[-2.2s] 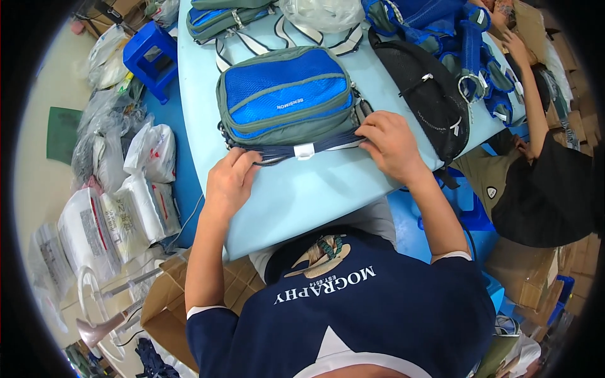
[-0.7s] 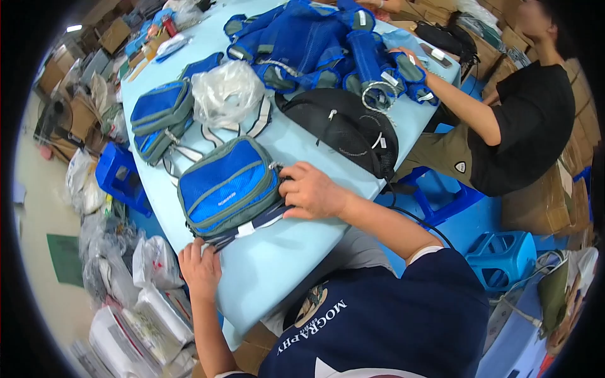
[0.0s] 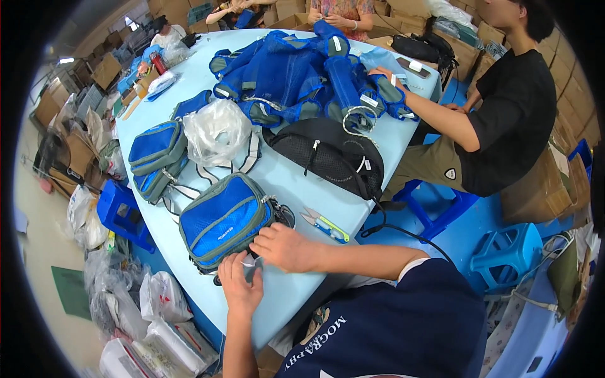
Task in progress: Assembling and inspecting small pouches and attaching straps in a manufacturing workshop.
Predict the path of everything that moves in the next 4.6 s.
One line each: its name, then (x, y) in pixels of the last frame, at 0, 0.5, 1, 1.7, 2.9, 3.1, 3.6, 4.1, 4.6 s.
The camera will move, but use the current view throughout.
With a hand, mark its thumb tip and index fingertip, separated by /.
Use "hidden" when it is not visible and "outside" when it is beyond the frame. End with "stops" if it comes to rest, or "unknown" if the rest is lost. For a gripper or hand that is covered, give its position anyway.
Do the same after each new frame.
blue and grey pouch with bundled strap: (225, 221) (225, 222) (223, 228) (224, 251) (174, 277) (185, 278) (197, 281) (215, 284) outside
left hand: (254, 274)/(247, 257) (252, 266)/(249, 264) (257, 269)/(246, 264) (212, 270)/(191, 251) (121, 262)/(115, 247) (122, 260)/(116, 244) (144, 264)/(140, 246) (148, 299)/(133, 272) unknown
right hand: (270, 261)/(259, 248) (258, 264)/(260, 259) (260, 269)/(262, 261) (225, 237)/(207, 228) (112, 242)/(113, 234) (109, 244)/(110, 236) (136, 259)/(128, 237) (141, 280)/(124, 239) (207, 238)/(201, 229)

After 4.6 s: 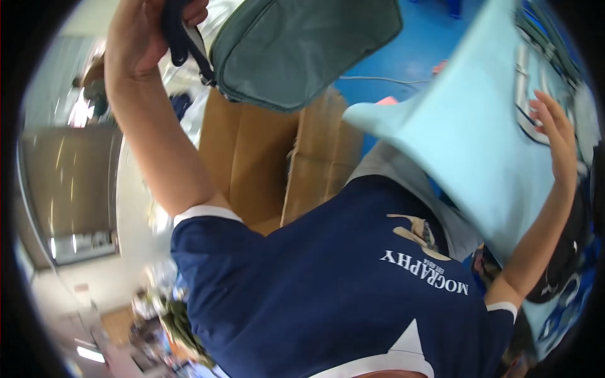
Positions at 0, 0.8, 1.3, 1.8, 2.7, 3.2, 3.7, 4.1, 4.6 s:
blue and grey pouch with bundled strap: (302, 45) (272, 156) (256, 116) (262, 66) (355, 64) (365, 63) (366, 60) (371, 58) (387, 57)
right hand: (541, 104)/(536, 91) (478, 94)/(474, 90) (344, 70)/(337, 48) (271, 21)/(260, 3) (369, 3)/outside (374, 7)/outside (379, 6)/outside (378, 0)/outside outside

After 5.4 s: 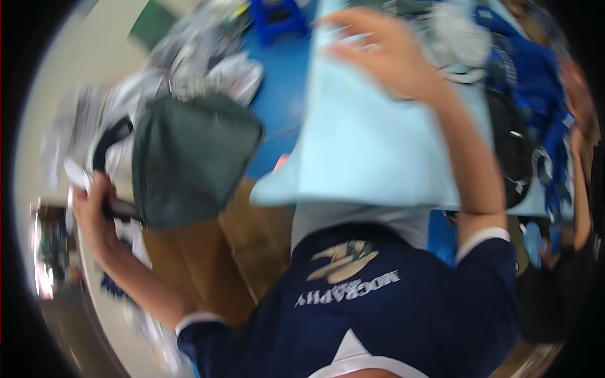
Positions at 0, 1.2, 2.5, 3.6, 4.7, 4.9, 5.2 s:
blue and grey pouch with loose striped strap: (408, 8) (408, 8) outside outside (405, 69) (403, 60) (408, 58)
left hand: (99, 174)/(101, 182) (236, 115)/(240, 110) outside (133, 8)/(141, 4) (366, 87)/(353, 51) (354, 63)/(343, 38) (336, 109)/(336, 99)
right hand: (337, 52)/(329, 28) (463, 93)/(470, 84) (404, 85)/(411, 73) (459, 41)/(431, 40) (449, 89)/(454, 78) (450, 101)/(457, 86) (470, 101)/(472, 90)

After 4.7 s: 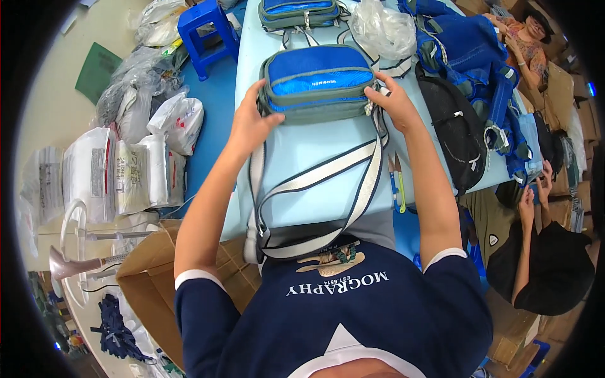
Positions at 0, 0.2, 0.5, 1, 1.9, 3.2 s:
blue and grey pouch with loose striped strap: (318, 83) (315, 74) (320, 71) (315, 78) (308, 77) (302, 77)
left hand: (283, 113)/(264, 79) (269, 91)/(254, 68) (254, 146)/(253, 135) (244, 176)/(239, 173) (179, 167)/(196, 138) (237, 190)/(234, 194)
right hand: (368, 89)/(374, 75) (372, 101)/(380, 82) (392, 95)/(392, 83) (282, 181)/(275, 172) (295, 160)/(289, 147) (242, 174)/(238, 172)

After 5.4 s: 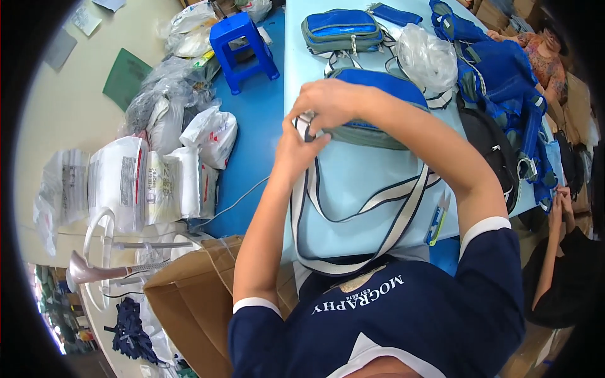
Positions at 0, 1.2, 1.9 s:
blue and grey pouch with loose striped strap: (378, 106) (385, 124) (397, 74)
left hand: (325, 134)/(303, 119) (309, 250)/(318, 200) (290, 254)/(291, 218)
right hand: (321, 129)/(300, 116) (370, 98)/(389, 87) (398, 43)/(410, 47)

